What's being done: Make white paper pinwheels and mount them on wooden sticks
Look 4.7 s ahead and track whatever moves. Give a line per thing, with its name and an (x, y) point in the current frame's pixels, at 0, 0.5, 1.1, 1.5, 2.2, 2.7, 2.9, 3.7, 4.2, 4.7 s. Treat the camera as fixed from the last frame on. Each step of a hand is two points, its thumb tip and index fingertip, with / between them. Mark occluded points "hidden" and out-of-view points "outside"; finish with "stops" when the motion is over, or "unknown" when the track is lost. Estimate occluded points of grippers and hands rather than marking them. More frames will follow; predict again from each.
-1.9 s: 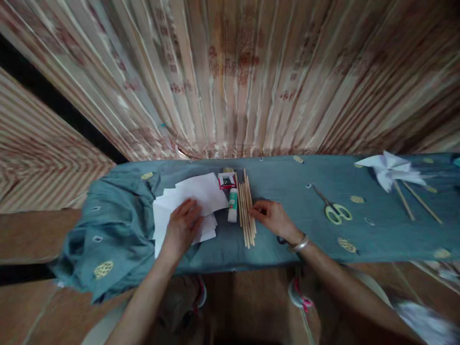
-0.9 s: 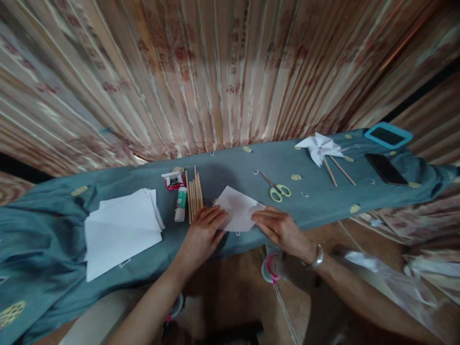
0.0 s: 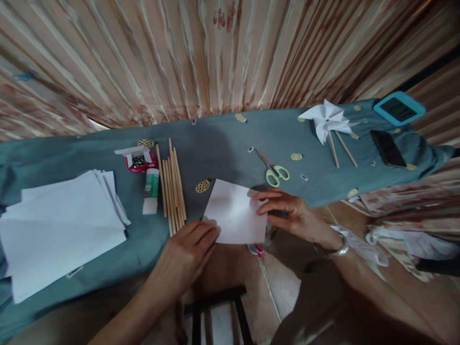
white square paper sheet: (236, 213) (229, 204) (222, 203) stops
left hand: (214, 242)/(220, 232) (207, 239)/(215, 218) (235, 245)/(241, 222) (235, 246)/(235, 219) (233, 250)/(238, 225) (233, 251)/(238, 225) (235, 252)/(238, 226) (233, 248)/(238, 226) (232, 247)/(237, 225) (234, 247)/(244, 227)
right hand: (261, 217)/(256, 216) (255, 203)/(252, 202) (241, 193)/(239, 189) (240, 193)/(236, 187) (238, 194)/(232, 188) (238, 194)/(231, 188) (237, 194)/(231, 188) (231, 209)/(227, 188) (259, 191)/(259, 169) (241, 218)/(229, 210)

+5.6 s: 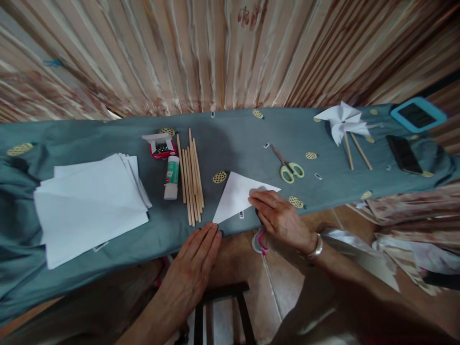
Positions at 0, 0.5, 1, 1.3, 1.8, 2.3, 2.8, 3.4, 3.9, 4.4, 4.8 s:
white square paper sheet: (239, 194) (242, 195) (256, 204) (256, 186) (257, 195) (251, 190) (243, 191) (237, 190) stops
left hand: (208, 256)/(222, 235) (224, 240)/(235, 220) (241, 224)/(247, 203) (244, 218)/(252, 199) (243, 225)/(250, 209) (241, 225)/(245, 206) (242, 232)/(247, 212) (244, 232)/(247, 213) (242, 231)/(247, 215) (243, 234)/(247, 218) (240, 223)/(240, 196)
right hand: (258, 209)/(245, 201) (263, 193)/(257, 177) unknown

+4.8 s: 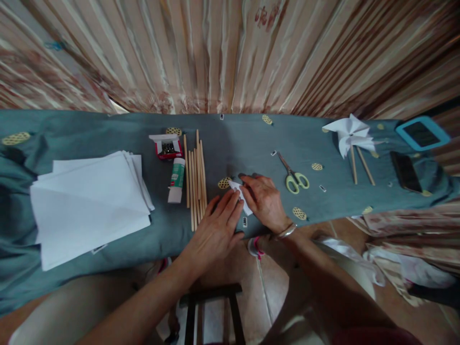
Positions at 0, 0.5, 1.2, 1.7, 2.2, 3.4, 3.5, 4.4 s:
right hand: (242, 189)/(239, 179) (242, 190)/(239, 181) (245, 208)/(238, 200) (246, 212)/(239, 201) (245, 214)/(237, 200) (252, 227)/(245, 210) (256, 226)/(250, 209) (254, 229)/(246, 213)

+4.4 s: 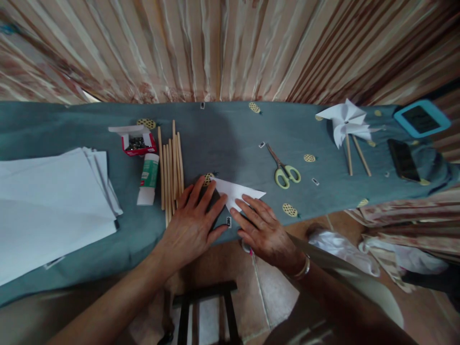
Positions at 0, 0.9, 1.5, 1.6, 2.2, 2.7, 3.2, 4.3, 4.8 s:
white square paper sheet: (234, 194) (236, 194) (231, 200) (229, 203) (209, 189) (211, 192) (193, 223) (202, 225) (213, 246)
left hand: (226, 224)/(225, 198) (224, 222)/(225, 197) (220, 217)/(223, 197) (218, 216)/(221, 193) (197, 196)/(204, 205) (209, 211)/(207, 203) unknown
right hand: (238, 230)/(230, 213) (265, 199)/(261, 188) (241, 197)/(241, 190) (234, 204)/(235, 194) (219, 196)/(222, 187) (220, 203)/(215, 193) (235, 204)/(221, 190) (239, 199)/(229, 180) (201, 220)/(205, 213)

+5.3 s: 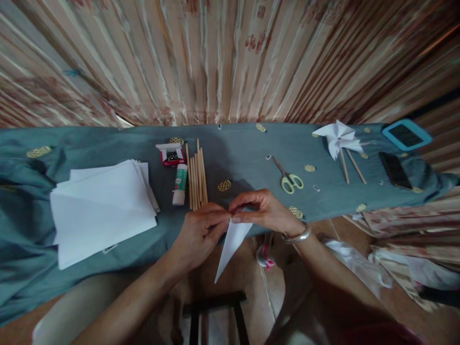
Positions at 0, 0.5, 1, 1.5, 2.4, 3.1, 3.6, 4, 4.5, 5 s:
white square paper sheet: (233, 240) (235, 238) (230, 227) (232, 220) (205, 204) (233, 202) (228, 197) (227, 195) (232, 193) (239, 190)
left hand: (232, 220)/(238, 232) (231, 219)/(243, 225) (225, 214)/(228, 227) (227, 208)/(227, 220) (204, 187)/(203, 194) (219, 186)/(225, 194) (228, 195)/(222, 195) (228, 191)/(222, 192) (232, 183)/(227, 187) (226, 183)/(217, 173)
right hand: (230, 222)/(229, 216) (230, 217)/(228, 214) (229, 210)/(222, 213) (232, 204)/(230, 206) (249, 203)/(250, 207) (251, 200)/(249, 209) (266, 193)/(255, 192) (262, 196)/(254, 194) (261, 193)/(256, 194) (266, 190)/(264, 195)

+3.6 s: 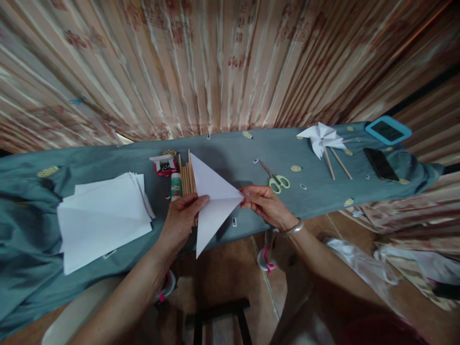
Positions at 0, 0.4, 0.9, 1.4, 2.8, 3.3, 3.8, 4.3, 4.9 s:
white square paper sheet: (213, 199) (212, 198) (216, 196) (223, 192) (230, 196) (231, 196) (232, 195) (232, 195) (220, 203)
left hand: (213, 198)/(210, 198) (211, 194)/(208, 195) (214, 187)/(213, 191) (210, 187)/(203, 179) (225, 202)/(231, 195) (227, 204)/(233, 195) (228, 206)/(234, 195) (226, 205)/(233, 193) (217, 198)/(220, 206)
right hand: (245, 194)/(238, 194) (242, 196)/(238, 195) (242, 194)/(240, 195) (245, 190)/(246, 196) (234, 199)/(229, 201) (231, 204)/(230, 203) (238, 195)/(235, 204) (238, 194)/(230, 199) (228, 203)/(225, 207)

